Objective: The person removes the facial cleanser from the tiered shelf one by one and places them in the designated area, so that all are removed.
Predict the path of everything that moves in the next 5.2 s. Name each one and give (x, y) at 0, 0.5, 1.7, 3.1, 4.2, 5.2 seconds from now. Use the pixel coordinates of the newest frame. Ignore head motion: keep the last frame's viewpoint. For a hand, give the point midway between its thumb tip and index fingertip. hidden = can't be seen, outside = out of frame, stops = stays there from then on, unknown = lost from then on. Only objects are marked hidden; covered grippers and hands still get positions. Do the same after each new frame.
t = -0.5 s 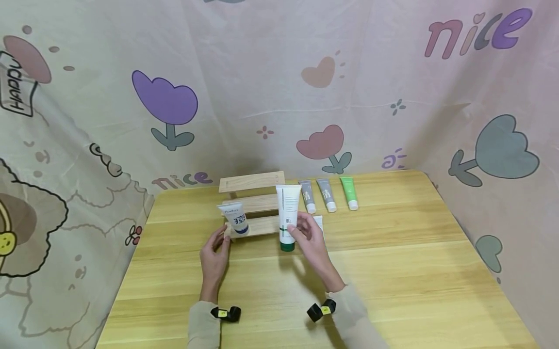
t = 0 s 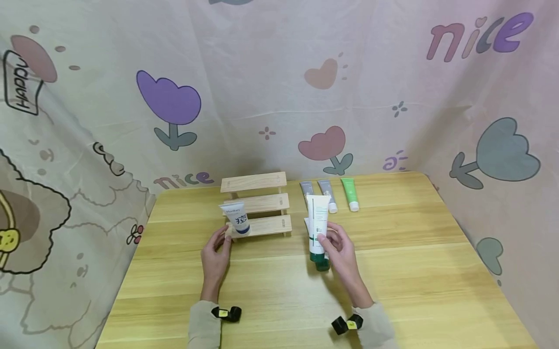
white cleanser tube with green cap: (318, 228) (338, 233) (340, 244) (337, 240) stops
white cleanser tube with blue band: (238, 218) (238, 218) (238, 218) (238, 218) (238, 218) (273, 226)
right hand: (316, 232) (338, 235) (340, 241) (254, 226) (234, 221) (270, 227)

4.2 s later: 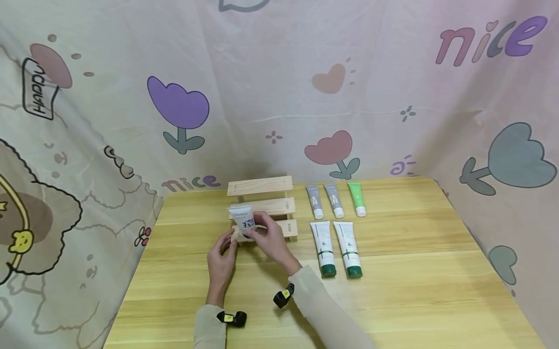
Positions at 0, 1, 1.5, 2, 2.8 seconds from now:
white cleanser tube with blue band: (245, 221) (279, 230) (308, 248) (351, 251) (375, 248)
right hand: (240, 225) (276, 231) (306, 247) (352, 251) (375, 243)

